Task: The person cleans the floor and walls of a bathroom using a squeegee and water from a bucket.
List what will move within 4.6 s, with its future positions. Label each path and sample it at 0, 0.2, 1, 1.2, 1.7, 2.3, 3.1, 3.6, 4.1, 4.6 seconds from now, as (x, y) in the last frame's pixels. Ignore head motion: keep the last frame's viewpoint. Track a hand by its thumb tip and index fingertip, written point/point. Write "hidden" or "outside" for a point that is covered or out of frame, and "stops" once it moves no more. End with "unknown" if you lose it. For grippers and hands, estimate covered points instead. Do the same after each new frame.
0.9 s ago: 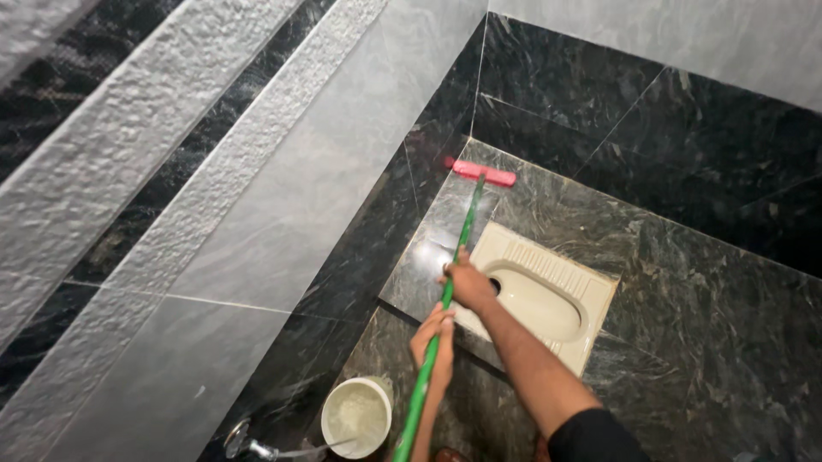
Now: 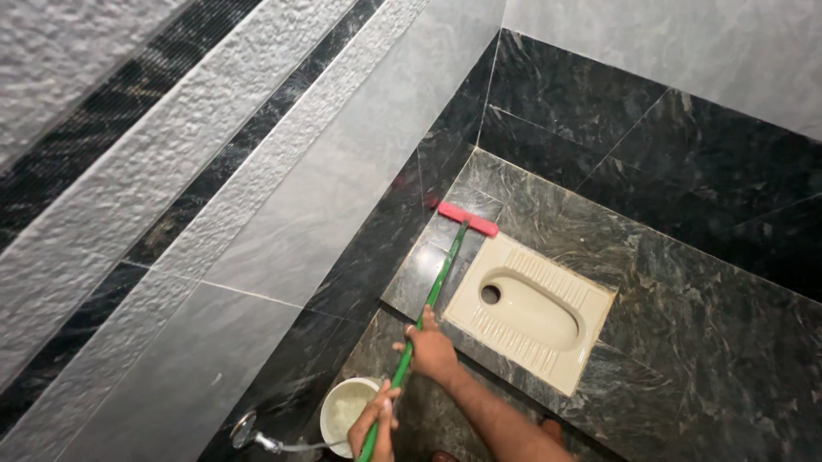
red squeegee with long green handle: (426, 312) (426, 320) (447, 284) (447, 282) (444, 308) (409, 364) (427, 393) (430, 380) (445, 351) (448, 384)
left hand: (390, 402)/(396, 394) (408, 364)/(410, 350) (461, 262)/(466, 260) (463, 259)/(470, 259) (461, 287)/(464, 284) (405, 390)/(413, 383) (429, 427)/(435, 424) (428, 415)/(436, 410) (446, 378)/(453, 375) (448, 418)/(452, 412)
right hand: (397, 345)/(408, 334) (409, 314)/(421, 304) (446, 264)/(453, 251) (449, 261)/(456, 246) (439, 267)/(453, 261) (396, 351)/(410, 331) (411, 382)/(423, 362) (417, 372)/(428, 356) (435, 341)/(440, 321) (436, 377)/(444, 360)

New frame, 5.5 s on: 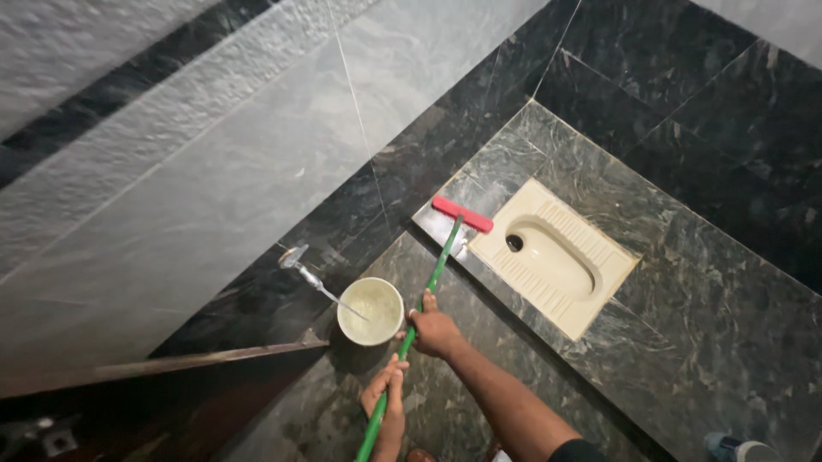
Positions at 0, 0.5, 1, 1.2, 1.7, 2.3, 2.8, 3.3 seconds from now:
red squeegee with long green handle: (415, 323) (419, 308) (457, 259) (455, 262) (425, 305) (404, 327) (402, 329) (414, 300)
left hand: (396, 371)/(404, 368) (402, 342)/(409, 344) (452, 270)/(459, 268) (448, 270)/(455, 266) (404, 360)/(410, 353) (373, 405)/(378, 398) (372, 388)/(379, 382) (389, 344)/(396, 338)
right hand: (399, 336)/(410, 317) (409, 307)/(420, 296) (450, 252)/(457, 242) (449, 254)/(458, 244) (412, 320)/(420, 305) (384, 366)/(393, 345) (384, 349)/(393, 328) (403, 308)/(411, 295)

